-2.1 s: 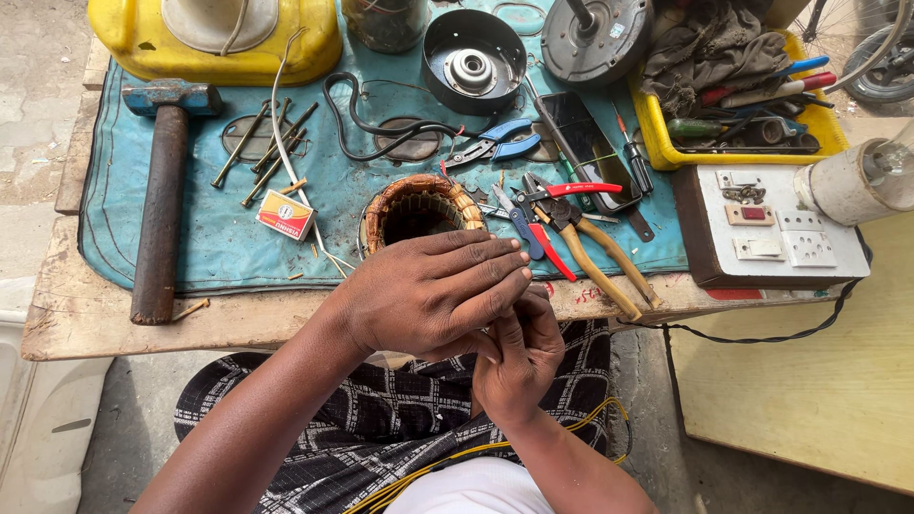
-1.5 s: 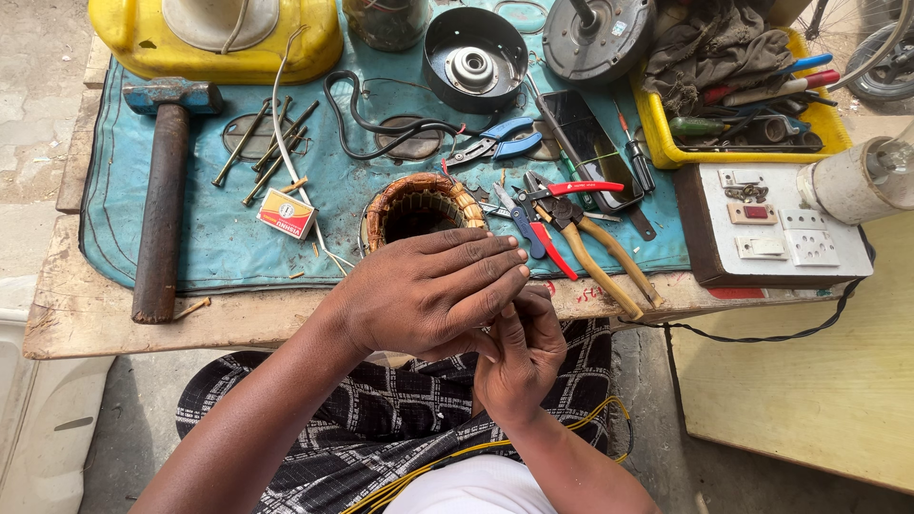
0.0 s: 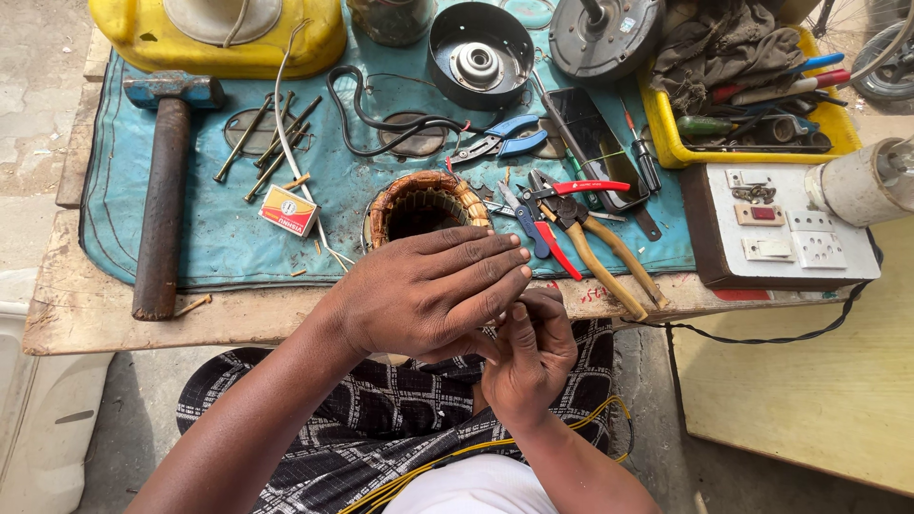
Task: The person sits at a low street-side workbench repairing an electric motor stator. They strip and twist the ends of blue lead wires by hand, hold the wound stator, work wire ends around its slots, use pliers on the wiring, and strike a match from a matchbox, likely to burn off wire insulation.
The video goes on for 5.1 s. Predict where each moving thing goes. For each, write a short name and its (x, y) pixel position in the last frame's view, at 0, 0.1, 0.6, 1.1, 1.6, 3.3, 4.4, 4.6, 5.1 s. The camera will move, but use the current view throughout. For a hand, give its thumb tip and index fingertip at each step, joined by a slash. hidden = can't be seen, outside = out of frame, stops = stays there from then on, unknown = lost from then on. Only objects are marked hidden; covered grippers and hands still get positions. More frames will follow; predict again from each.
blue-handled utility knife: (524, 220) (524, 220) (524, 220) (524, 220) (524, 220) (524, 220) hidden hidden (576, 199)
lit matchstick: (493, 324) (490, 329) (495, 319) (490, 310) (485, 301) hidden hidden hidden hidden
left hand: (486, 342)/(528, 268) (485, 341)/(528, 269) (487, 344)/(526, 268) (474, 351)/(518, 264) (469, 395)/(457, 285) (343, 371)/(345, 327) (452, 360)/(479, 346) (457, 318)/(492, 313) (479, 323)/(486, 331)

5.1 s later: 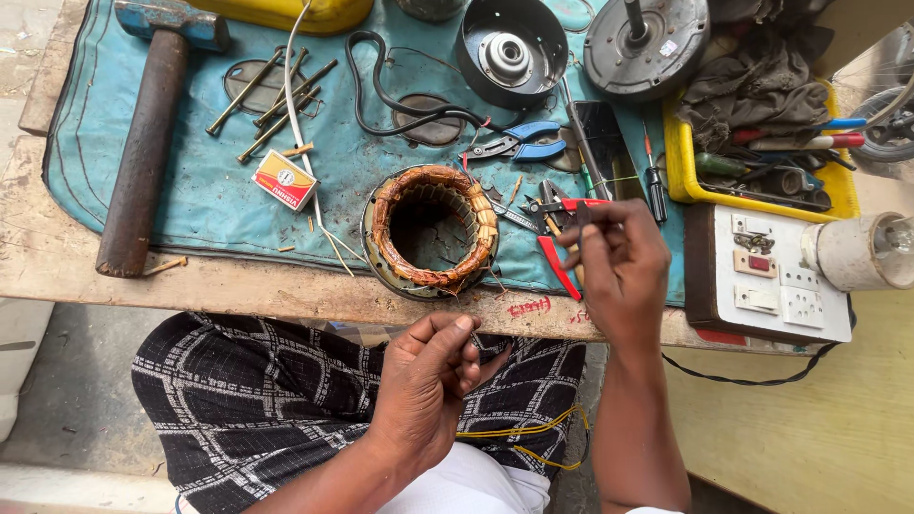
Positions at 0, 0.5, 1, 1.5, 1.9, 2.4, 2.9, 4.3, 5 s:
blue-handled utility knife: (583, 217) (484, 304) (456, 339) hidden hidden hidden hidden hidden (502, 295)
left hand: (463, 325)/(469, 333) (403, 340)/(460, 312) (386, 344)/(465, 307) (388, 343)/(465, 308) (389, 339)/(464, 306) (389, 341)/(463, 310) (443, 334)/(444, 310) (468, 303)/(472, 289) (471, 311)/(474, 288)
right hand: (586, 225)/(581, 215) (505, 312)/(503, 295) (496, 342)/(472, 315) (496, 323)/(482, 300) (501, 331)/(474, 305) (506, 343)/(477, 310) (497, 341)/(514, 319) (546, 307)/(555, 295) (498, 313)/(506, 290)

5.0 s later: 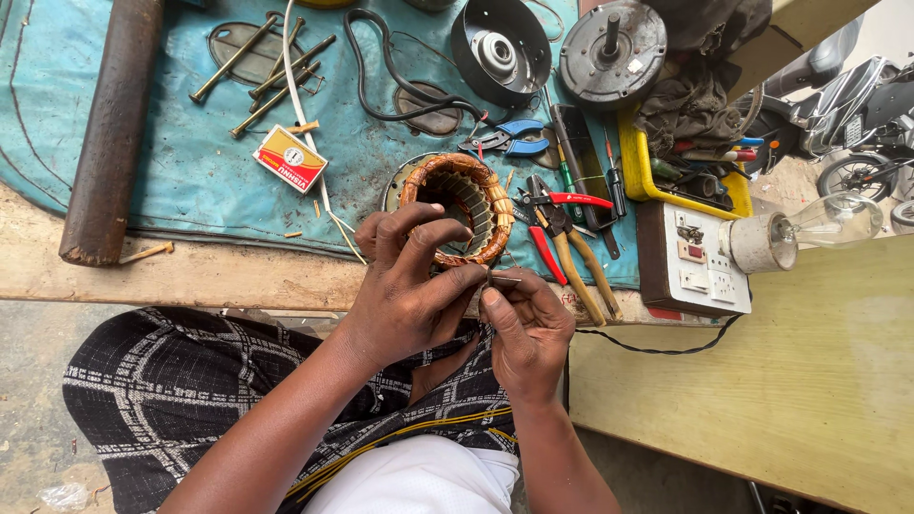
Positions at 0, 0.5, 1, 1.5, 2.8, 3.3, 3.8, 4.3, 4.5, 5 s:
blue-handled utility knife: (500, 281) (500, 284) (504, 286) (523, 333) hidden hidden hidden hidden hidden hidden
left hand: (475, 297)/(482, 274) (474, 297)/(481, 274) (471, 292)/(479, 273) (469, 292)/(481, 273) (460, 241)/(448, 236) (458, 243)/(447, 240) (458, 244)/(447, 240) (456, 241)/(443, 237) stops
right hand: (493, 298)/(499, 276) (490, 304)/(499, 280) (492, 310)/(504, 284) (556, 318)/(551, 306) (494, 262)/(483, 247) (491, 269)/(476, 254) (490, 267)/(476, 254) (487, 268)/(474, 252) stops

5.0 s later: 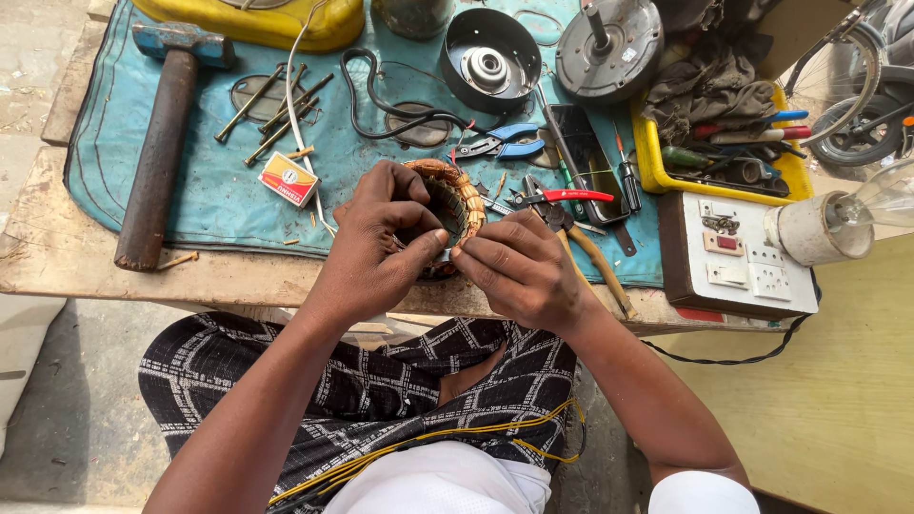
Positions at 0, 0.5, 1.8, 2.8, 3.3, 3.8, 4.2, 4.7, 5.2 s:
blue-handled utility knife: hidden hidden (452, 312) hidden hidden (477, 328) (497, 316) (493, 328) hidden
left hand: (440, 241)/(427, 238) (441, 242)/(428, 237) (423, 266)/(416, 269) (406, 296)/(409, 291) (404, 296)/(408, 293) (400, 308)/(415, 293) (407, 315)/(411, 305) (436, 305)/(444, 293) (437, 311)/(440, 304)
right hand: (479, 275)/(456, 254) (474, 271)/(453, 256) (451, 326)/(450, 310) (437, 295)/(446, 284) (433, 301)/(442, 289) (441, 304)/(450, 292) (478, 299)/(486, 288) (468, 303)/(475, 290) (455, 301)/(459, 287)

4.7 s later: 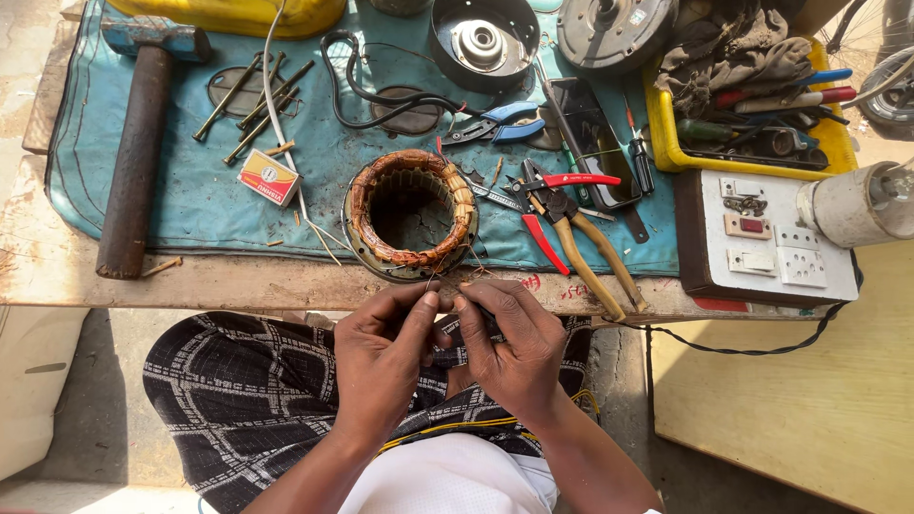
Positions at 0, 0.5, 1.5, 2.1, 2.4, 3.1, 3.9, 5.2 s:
blue-handled utility knife: (490, 326) hidden hidden (504, 300) hidden hidden (608, 222) (536, 205)
yellow test lead with blue ends and plug: (454, 425) (454, 425) (454, 425) (454, 425) (454, 425) (454, 425) (454, 425) (324, 470)
left hand: (432, 300)/(441, 287) (432, 307)/(436, 300) (431, 310)/(436, 304) (424, 313)/(437, 307) (425, 290)/(451, 288) (443, 308)/(438, 310) (359, 390)/(355, 387) (229, 452)/(241, 438)
right hand: (463, 299)/(469, 286) (450, 297)/(452, 282) (451, 303)/(450, 288) (487, 298)/(491, 285) (475, 293)/(472, 277) (463, 305)/(457, 289) (606, 241)/(611, 232) (430, 407)/(425, 390)

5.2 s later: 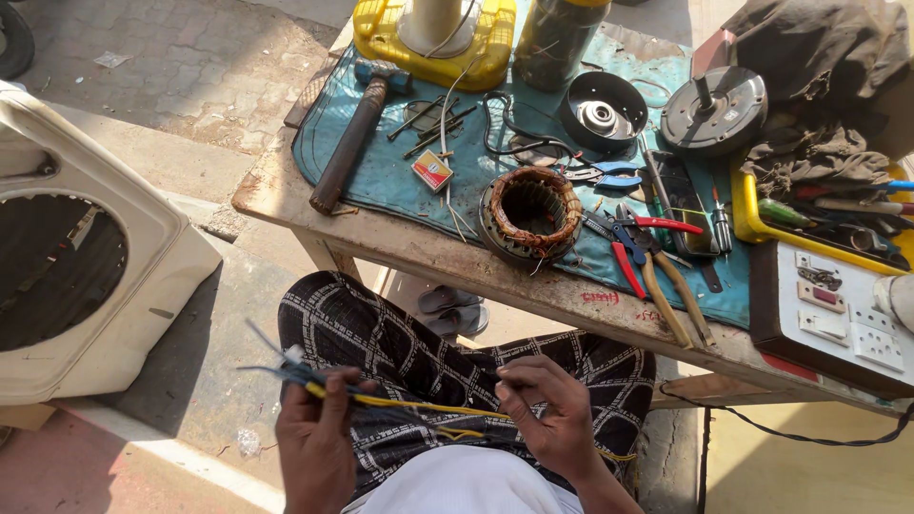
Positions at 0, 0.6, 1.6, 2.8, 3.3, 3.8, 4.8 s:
yellow test lead with blue ends and plug: (414, 404) (537, 385) (546, 451) (571, 444) (564, 435) (480, 410) (541, 426)
left hand: (331, 384)/(340, 377) (514, 352)/(542, 337) (508, 358)/(520, 375) (413, 314)/(445, 310) (406, 339)/(432, 347) (456, 385)/(465, 379) (486, 328)/(498, 330)
right hand: (504, 390)/(503, 375) (545, 381)/(548, 369) (736, 333)/(738, 298) (907, 324)/outside (883, 332)/outside (522, 434)/(538, 395) (618, 410)/(614, 401)

